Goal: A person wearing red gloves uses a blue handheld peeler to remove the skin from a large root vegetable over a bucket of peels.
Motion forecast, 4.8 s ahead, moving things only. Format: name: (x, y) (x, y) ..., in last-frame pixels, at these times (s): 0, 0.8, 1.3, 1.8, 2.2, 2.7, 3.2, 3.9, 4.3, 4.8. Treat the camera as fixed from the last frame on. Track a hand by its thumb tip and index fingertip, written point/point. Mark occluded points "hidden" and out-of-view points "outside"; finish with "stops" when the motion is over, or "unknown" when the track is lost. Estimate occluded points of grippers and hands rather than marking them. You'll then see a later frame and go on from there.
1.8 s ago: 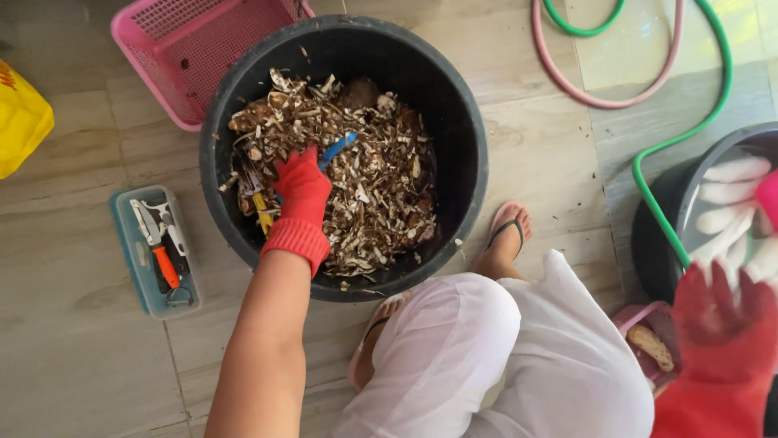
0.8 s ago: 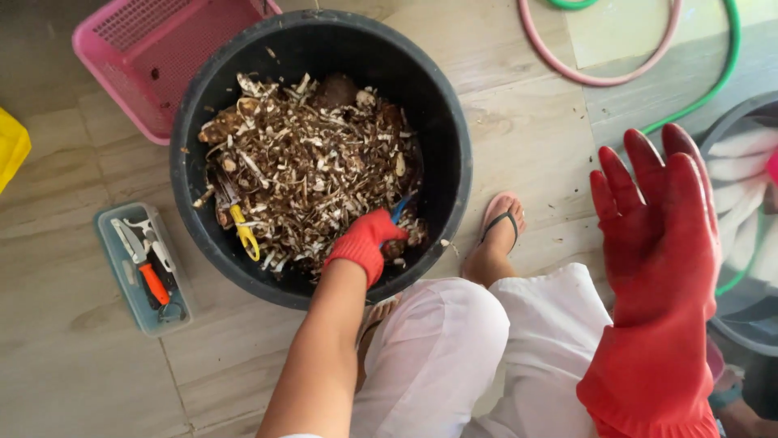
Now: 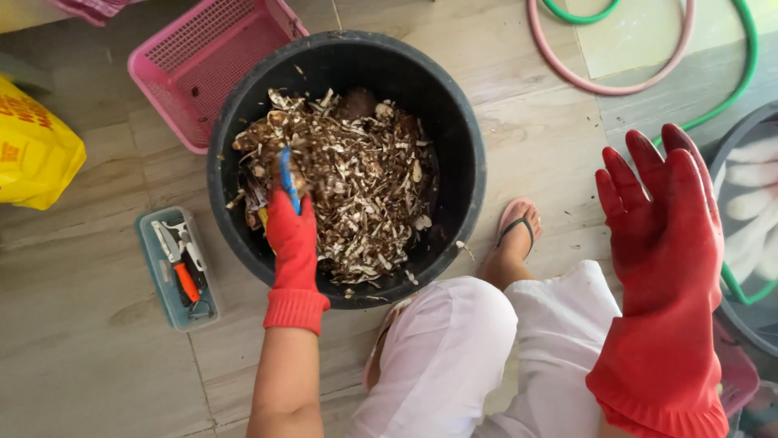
blue handheld peeler: (288, 178) (432, 177) (422, 182) (264, 172) (249, 166) (412, 148) (426, 179) (424, 157) (310, 169) (385, 152)
thick brown cassava piece: (304, 164) (283, 175) stops
small dark cassava chunk: hidden hidden hidden (281, 165) (259, 175) (236, 186) stops
slender brown cassava piece: (407, 129) (407, 129) (407, 129) (407, 129) (407, 129) (407, 129) (407, 129) (428, 146) (318, 140) (250, 168)
left hand: (313, 197)/(286, 181) (423, 199)/(422, 190) (429, 204)/(418, 193) (293, 166)/(279, 163) (270, 176)/(259, 173) (421, 156)/(411, 158) (431, 186)/(419, 188) (440, 158)/(436, 170) (338, 173)/(334, 170) (372, 172)/(369, 159)
right hand: (681, 158)/(666, 133) (695, 149)/(682, 124) (680, 151)/(669, 128) (658, 166)/(648, 140) (652, 168)/(642, 142) (658, 160)/(653, 134) (680, 154)/(678, 125) (689, 164)/(677, 135) (659, 153)/(661, 125) (644, 151)/(639, 126)

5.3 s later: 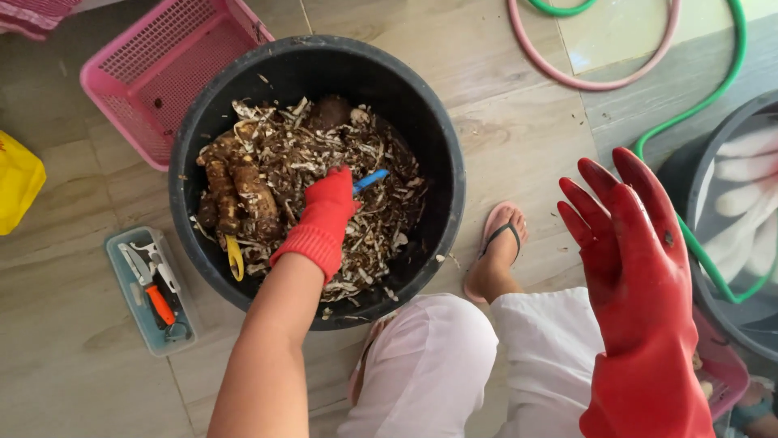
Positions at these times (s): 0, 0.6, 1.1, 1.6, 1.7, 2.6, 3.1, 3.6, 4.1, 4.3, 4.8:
blue handheld peeler: (368, 181) (384, 221) (401, 182) (406, 158) (421, 170) (382, 173) (368, 178) (207, 216) (388, 244) (391, 239) (392, 239)
curved brown cassava piece: hidden hidden hidden hidden hidden (382, 138) (390, 139) (218, 186) (226, 190) stops
left hand: (362, 205)/(342, 169) (378, 247)/(372, 240) (393, 211)/(393, 196) (402, 175)/(392, 161) (410, 178)/(408, 175) (415, 150)/(420, 159) (379, 158)/(392, 164) (236, 219)/(214, 209) (379, 265)/(371, 234) (375, 261)/(370, 230) (373, 260)/(373, 237)
right hand: (623, 187)/(615, 156) (625, 203)/(617, 167) (621, 195)/(620, 164) (629, 207)/(635, 168) (612, 219)/(624, 176) (633, 189)/(629, 153) (606, 179)/(608, 147) (580, 202)/(579, 167) (580, 198)/(580, 168) (587, 191)/(588, 161) (577, 190)/(581, 161)

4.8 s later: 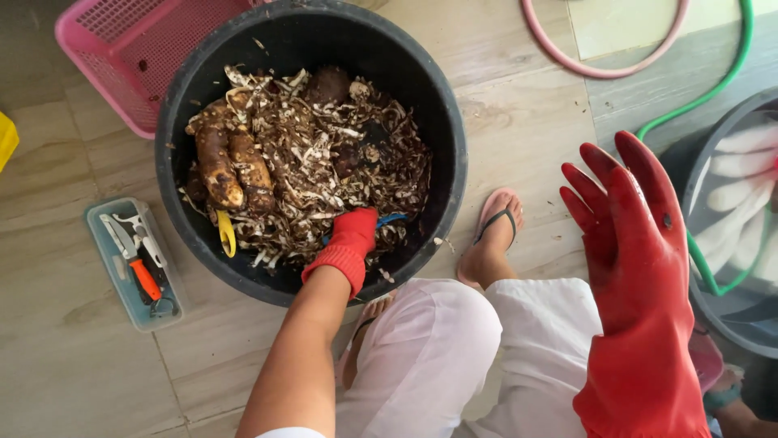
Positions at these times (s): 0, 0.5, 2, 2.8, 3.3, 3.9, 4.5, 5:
blue handheld peeler: (389, 220) (392, 215) (357, 162) (358, 196) (302, 143) (354, 113) (232, 144) (235, 205)
long tapered cassava root: hidden hidden (377, 113) (389, 165) (365, 137) (383, 167) (358, 146) (367, 148)
left hand: (369, 241)/(369, 218) (372, 234)/(373, 213) (348, 184)/(347, 158) (381, 205)/(373, 215) (331, 144)/(324, 154) (369, 156)/(365, 163) (293, 157)/(270, 123) (243, 193)/(262, 199)
right hand: (619, 168)/(618, 138) (631, 171)/(628, 141) (614, 170)/(609, 131) (617, 171)/(610, 131) (544, 165)/(553, 127) (417, 162)/(433, 127) (339, 178)/(359, 137) (389, 96)/(375, 68)

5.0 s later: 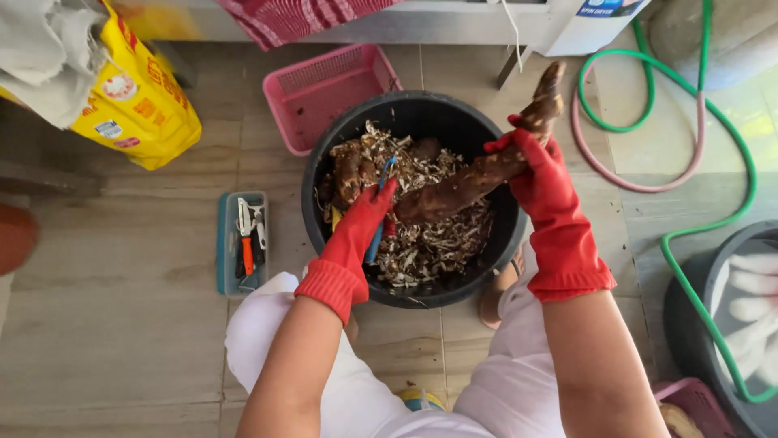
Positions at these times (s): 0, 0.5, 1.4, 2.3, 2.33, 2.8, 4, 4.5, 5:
blue handheld peeler: (383, 192) (351, 165) (403, 210) (440, 223) (442, 234) (402, 173) (392, 177) (393, 180) (429, 220)
long tapered cassava root: (480, 174) (469, 179) (411, 221) (432, 221) (433, 223) (438, 225) (434, 222) (430, 223) (427, 227)
left hand: (398, 182)/(395, 196) (364, 146)/(368, 156) (399, 222)/(389, 213) (422, 230)/(415, 232) (423, 237)/(416, 238) (399, 188)/(389, 195) (393, 189)/(379, 196) (393, 190)/(379, 195) (420, 228)/(410, 228)
right hand: (522, 134)/(512, 121) (556, 152)/(503, 139) (410, 238)/(418, 229) (424, 250)/(430, 229) (425, 249)/(431, 229) (430, 256)/(438, 228) (423, 251)/(441, 227) (430, 239)/(438, 229) (429, 239)/(436, 236)

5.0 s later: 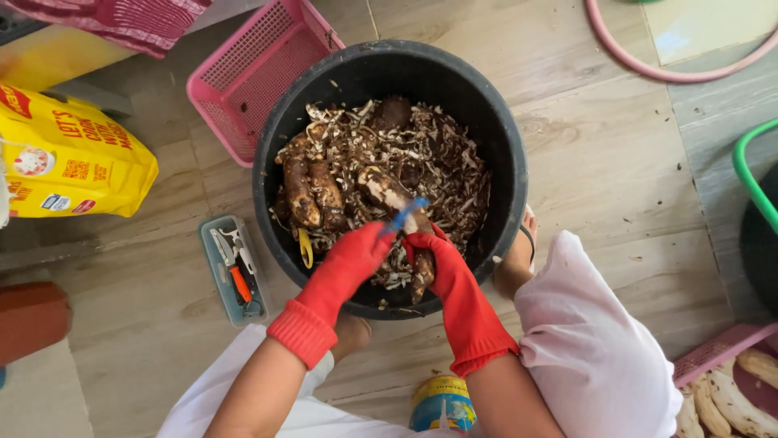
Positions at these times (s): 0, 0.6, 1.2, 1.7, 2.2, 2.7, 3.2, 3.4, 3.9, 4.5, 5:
blue handheld peeler: (402, 218) (402, 230) (387, 213) (356, 180) (382, 186) (374, 184) (355, 183) (351, 184) (372, 188) (356, 176) (372, 184)
left hand: (391, 235)/(384, 231) (387, 241)/(380, 235) (381, 230)/(373, 228) (357, 197)/(348, 202) (378, 216)/(369, 210) (366, 204)/(354, 209) (353, 192)/(340, 193) (345, 188)/(342, 200) (362, 207)/(352, 210) (357, 190)/(343, 196) (364, 202)/(353, 205)
right hand: (411, 236)/(424, 223) (403, 246)/(421, 217) (401, 249)/(416, 213) (402, 251)/(418, 214) (403, 255)/(418, 217) (405, 260)/(418, 218) (406, 262)/(419, 217) (397, 261)/(415, 226) (399, 266)/(412, 225) stops

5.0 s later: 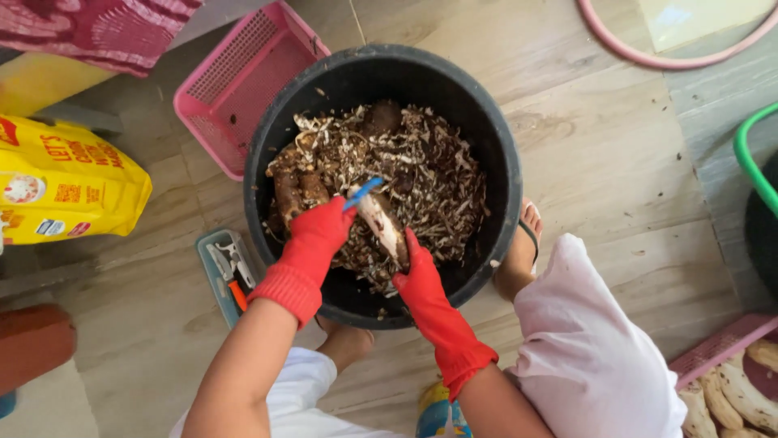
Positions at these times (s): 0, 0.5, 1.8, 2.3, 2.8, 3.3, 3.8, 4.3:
blue handheld peeler: (361, 193) (360, 196) (373, 228) (348, 192) (349, 188) (354, 203) (336, 201) (349, 261)
long tapered cassava root: (387, 232) (387, 225) (385, 233) (383, 227) (383, 230) (385, 231) (382, 233) (390, 278)
left hand: (354, 213)/(343, 216) (357, 221)/(346, 224) (361, 235)/(352, 229) (344, 210)/(331, 209) (343, 202)/(328, 207) (345, 225)/(332, 225) (345, 213)/(346, 222) (345, 262)/(358, 246)
right hand: (398, 276)/(409, 231) (393, 266)/(408, 222) (392, 269)/(406, 226) (377, 267)/(391, 245) (384, 268)/(402, 240) (381, 268)/(399, 239) (375, 272)/(392, 242) (390, 326)/(398, 301)

